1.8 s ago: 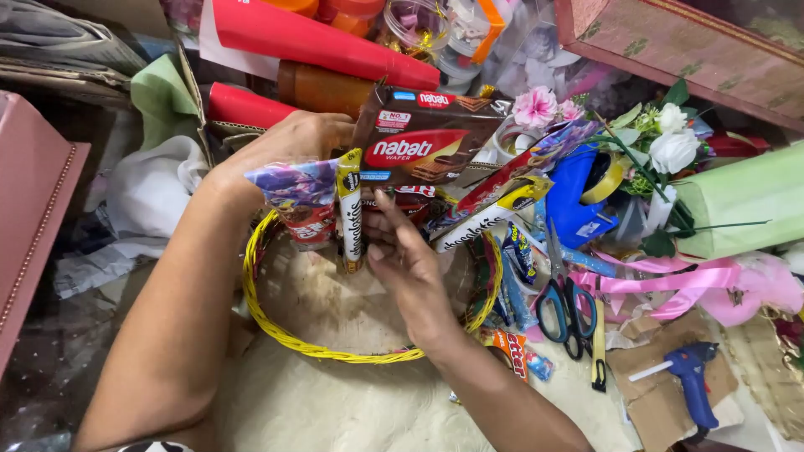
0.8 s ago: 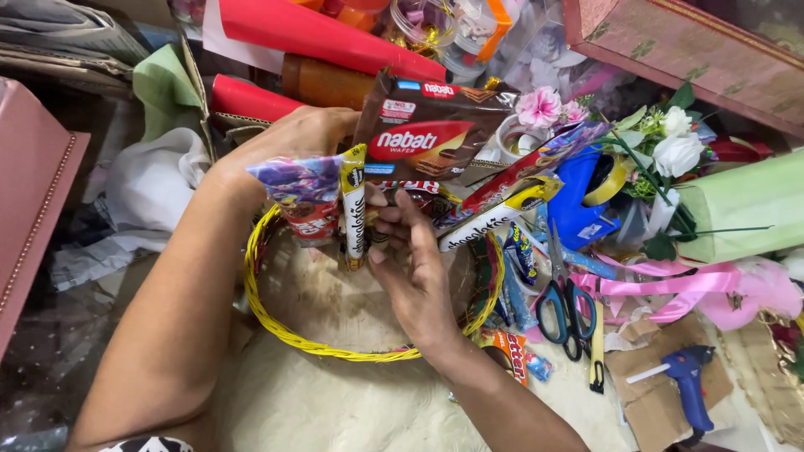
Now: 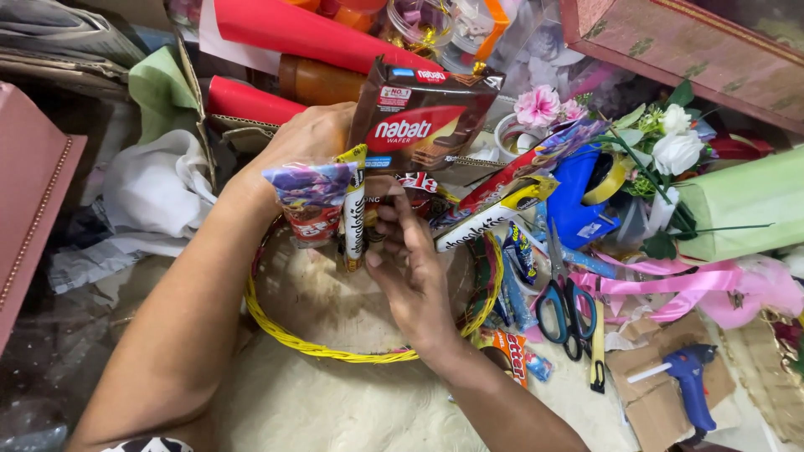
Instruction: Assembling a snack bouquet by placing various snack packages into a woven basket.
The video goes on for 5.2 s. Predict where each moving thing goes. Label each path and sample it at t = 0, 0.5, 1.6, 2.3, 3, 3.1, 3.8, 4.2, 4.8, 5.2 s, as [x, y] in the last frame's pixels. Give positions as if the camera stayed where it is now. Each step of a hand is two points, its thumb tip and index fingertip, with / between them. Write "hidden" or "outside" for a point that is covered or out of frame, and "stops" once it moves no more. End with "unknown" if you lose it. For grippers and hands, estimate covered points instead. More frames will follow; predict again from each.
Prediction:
brown Nabati wafer pack: [421, 122] [417, 120] [424, 129] [406, 137] [400, 133] [406, 133] [422, 153] stops
red and purple Good Time cookie pack: [310, 201] [310, 201] [310, 201] [284, 201] [279, 190] [281, 188] [282, 194] stops
orange Better biscuit packet: [506, 354] [506, 354] [506, 354] [506, 354] [506, 354] [506, 354] [506, 354] [506, 354] [490, 366] [491, 370]
left hand: [375, 151]/[389, 144] [383, 153]/[387, 150] [348, 195]/[375, 123] [290, 167]/[330, 133] [269, 155]/[302, 147] [268, 156]/[278, 178] [213, 286]/[209, 241] [314, 409]/[323, 371] outside/[471, 384] [437, 451]/[462, 380]
right hand: [367, 257]/[398, 193] [376, 245]/[403, 187] [397, 298]/[405, 214] [424, 133]/[397, 67] [427, 117]/[386, 62] [432, 119]/[389, 40] [682, 284]/[691, 194] [602, 366]/[575, 315] [490, 392]/[486, 341] [487, 388]/[488, 340]

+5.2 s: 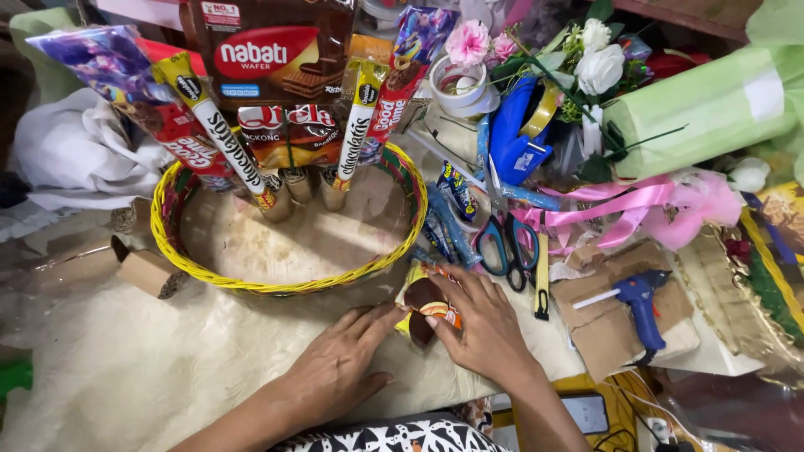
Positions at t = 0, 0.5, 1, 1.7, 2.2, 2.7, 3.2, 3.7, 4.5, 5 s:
orange Better biscuit packet: [431, 299] [421, 300] [478, 254] [451, 276] [414, 291] stops
orange Better biscuit packet: [413, 329] [408, 323] [418, 310] [407, 350] [375, 334] stops
white cloth: [90, 148] [90, 148] [90, 148] [90, 148] [90, 148] [104, 152] outside [0, 114] stops
left hand: [385, 379]/[403, 309] [404, 341]/[407, 274] [402, 341]/[414, 276] [388, 371]/[408, 324] [233, 288]/[252, 277] [66, 123]/[54, 113] [17, 42]/[19, 54] [133, 184]/[106, 158] [150, 117]/[136, 94] [131, 143]/[146, 141]
right hand: [431, 317]/[430, 272] [433, 310]/[426, 274] [501, 273]/[493, 243] [461, 294]/[454, 255] [429, 314]/[426, 269] [430, 304]/[420, 267] [431, 298]/[421, 263] stops

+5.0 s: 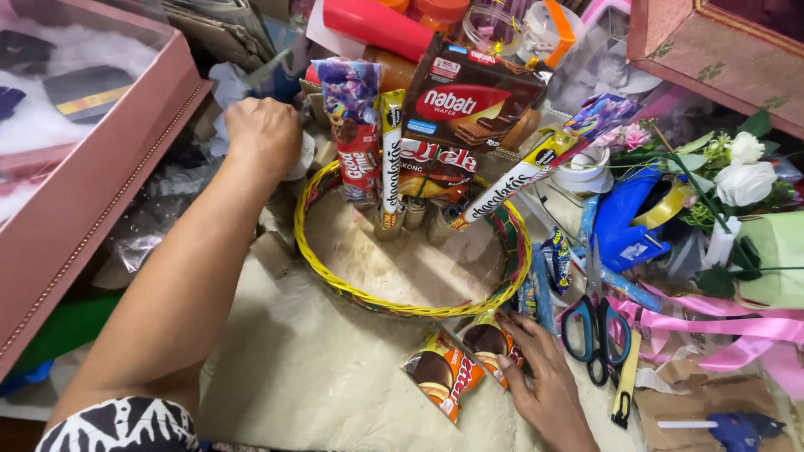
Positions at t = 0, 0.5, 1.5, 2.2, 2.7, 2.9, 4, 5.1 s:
white cloth: [229, 90] [229, 90] [245, 102] [239, 116] stops
short brown cardboard roll: hidden [322, 158] [322, 158] [322, 158] [313, 138] [309, 130] [346, 324] [335, 327]
left hand: [280, 139]/[289, 140] [276, 155]/[273, 162] [247, 131]/[215, 93] [281, 158]/[281, 164] [331, 147]/[311, 137] [316, 141]/[322, 122] [362, 346]/[366, 316] unknown
right hand: [503, 356]/[499, 318] [502, 356]/[499, 320] [504, 357]/[501, 318] [502, 356]/[499, 318] [500, 355]/[497, 316] [499, 354]/[496, 314] [539, 344]/[537, 300] [597, 175]/[621, 113]

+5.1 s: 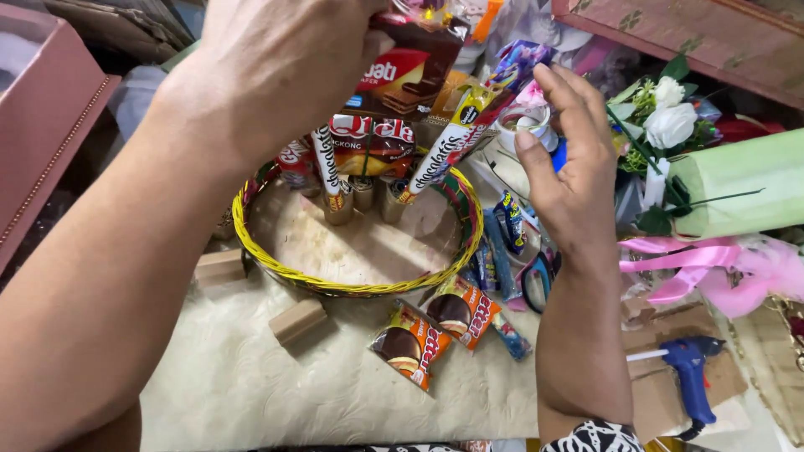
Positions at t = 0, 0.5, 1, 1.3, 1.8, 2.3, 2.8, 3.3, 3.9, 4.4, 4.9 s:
orange Better biscuit packet: [460, 311] [460, 311] [460, 311] [460, 311] [460, 311] [460, 311] [460, 311] [458, 314] [436, 254] [383, 213] [383, 214]
orange Better biscuit packet: [410, 345] [410, 345] [410, 345] [410, 345] [410, 345] [423, 338] [437, 332] [424, 358] [411, 350] stops
right hand: [523, 134]/[538, 70] [557, 177]/[567, 125] [585, 216]/[596, 164] [451, 389]/[427, 324] [411, 352]/[397, 279] [430, 362]/[388, 306] [488, 306]/[477, 276] [461, 325]/[480, 287] [460, 275]/[474, 244] [400, 241]/[414, 213] [405, 238]/[401, 217]

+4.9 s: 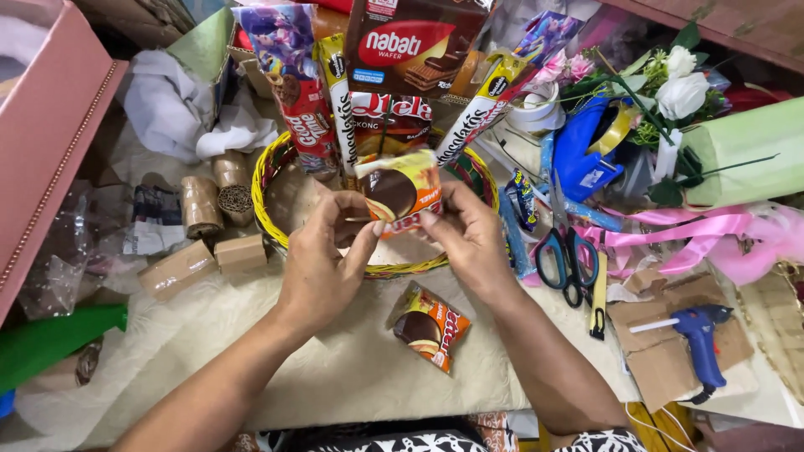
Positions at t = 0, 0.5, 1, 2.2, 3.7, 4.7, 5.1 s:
orange Better biscuit packet: [401, 192] [395, 205] [422, 186] [381, 171] [382, 153] [374, 145] [376, 142]
left hand: [376, 224]/[363, 198] [361, 213]/[359, 197] [376, 226]/[366, 207] [414, 246]/[403, 203] [410, 231]/[400, 187] stops
right hand: [423, 216]/[418, 195] [440, 197]/[432, 157] [454, 189]/[450, 171] [408, 173]/[400, 163] [428, 153]/[408, 138] [416, 158]/[393, 113] [402, 167]/[393, 130]

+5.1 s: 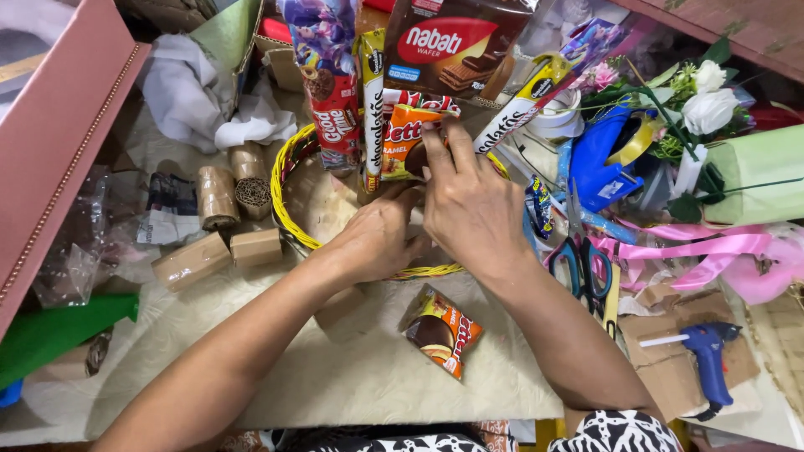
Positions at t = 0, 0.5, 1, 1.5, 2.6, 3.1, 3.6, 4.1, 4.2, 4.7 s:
orange Better biscuit packet: [410, 143] [415, 144] [416, 146] [420, 144] [451, 140] [439, 148] stops
left hand: [431, 239]/[425, 190] [431, 238]/[423, 194] [429, 242]/[425, 197] [422, 242]/[419, 209] [424, 153]/[441, 137] [396, 147]/[415, 134] [400, 144]/[414, 129] [400, 136]/[414, 124] [405, 133]/[415, 127] [404, 140]/[411, 133]
right hand: [434, 170]/[427, 131] [463, 207]/[453, 180] [456, 224]/[447, 202] [474, 219]/[463, 198] [440, 258]/[435, 223] [409, 234]/[415, 193] [407, 233]/[412, 194] [407, 232]/[413, 193] [408, 233]/[415, 196] [407, 232]/[413, 199]

